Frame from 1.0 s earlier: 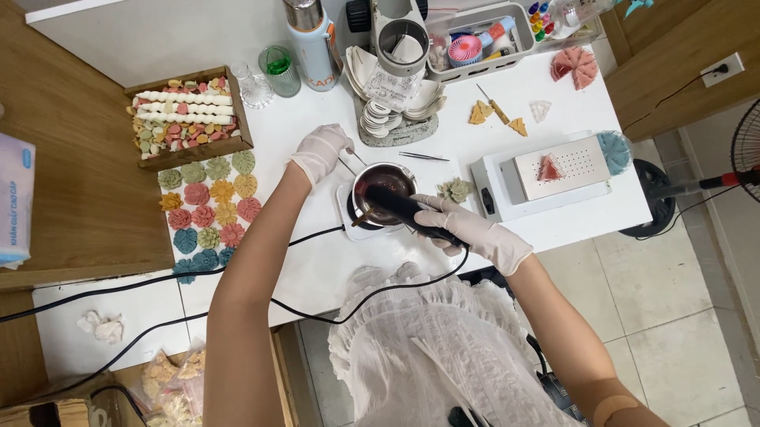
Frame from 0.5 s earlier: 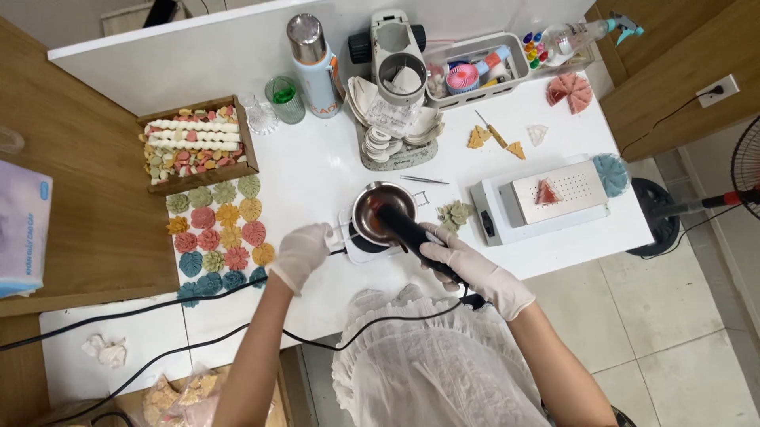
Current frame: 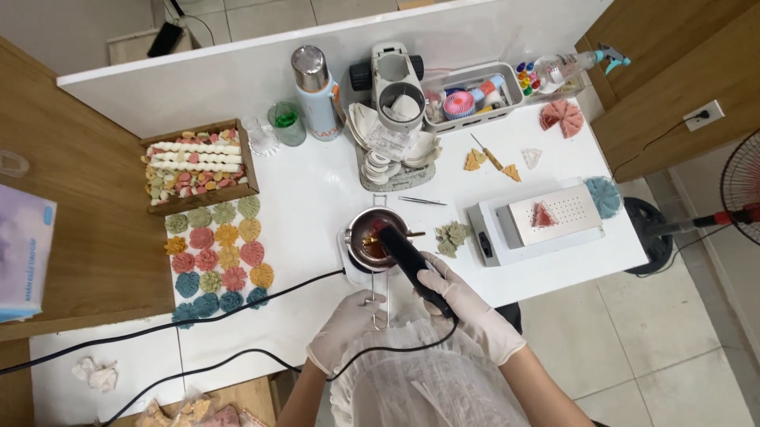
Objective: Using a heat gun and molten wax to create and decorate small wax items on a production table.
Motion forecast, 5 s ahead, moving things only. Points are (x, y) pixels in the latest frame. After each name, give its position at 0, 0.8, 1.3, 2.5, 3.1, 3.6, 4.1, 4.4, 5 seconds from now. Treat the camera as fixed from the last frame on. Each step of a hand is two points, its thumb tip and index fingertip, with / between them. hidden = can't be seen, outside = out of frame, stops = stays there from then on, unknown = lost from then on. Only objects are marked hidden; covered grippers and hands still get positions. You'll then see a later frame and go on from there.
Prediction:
black heat gun with red nozzle: (410, 263) (420, 268) (411, 278) (413, 276) (415, 272) (411, 277) (426, 289) (461, 262) (470, 287)
steel melting pot with wire handle: (376, 238) (385, 248) (388, 252) (388, 250) (385, 252) (384, 254) (384, 257) (388, 258) (376, 262)
small gold spoon: (398, 237) (400, 227) (398, 234) (397, 231) (396, 232) (401, 239) (393, 244) (393, 246) (373, 246)
left hand: (376, 301)/(383, 302) (434, 286)/(432, 291) (436, 326)/(441, 319) (443, 313)/(447, 307) (437, 290)/(441, 290) (433, 296)/(449, 308) (450, 302)/(457, 301) (449, 284)/(464, 291) (401, 336)/(391, 330)
right hand: (423, 273)/(417, 257) (436, 271)/(426, 258) (424, 282)/(409, 268) (423, 281)/(411, 267) (422, 280)/(410, 265) (422, 286)/(408, 268) (439, 301)/(428, 279) (469, 269)/(465, 250) (488, 292)/(474, 271)

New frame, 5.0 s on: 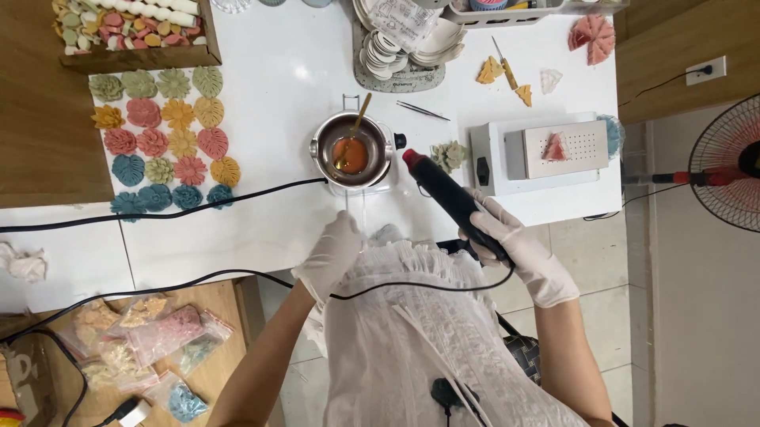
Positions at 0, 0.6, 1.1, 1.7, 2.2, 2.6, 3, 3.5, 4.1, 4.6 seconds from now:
black heat gun with red nozzle: (456, 204) (443, 225) (437, 230) stops
small gold spoon: (353, 130) (369, 138) (375, 136) (372, 138) (374, 139) stops
left hand: (361, 234)/(351, 226) (313, 212)/(310, 201) (307, 202)/(303, 194) stops
right hand: (477, 214)/(463, 188) (465, 245)/(453, 218) (464, 254)/(454, 223) (460, 248)/(453, 222) (458, 252)/(446, 225) (462, 248)/(450, 221) stops

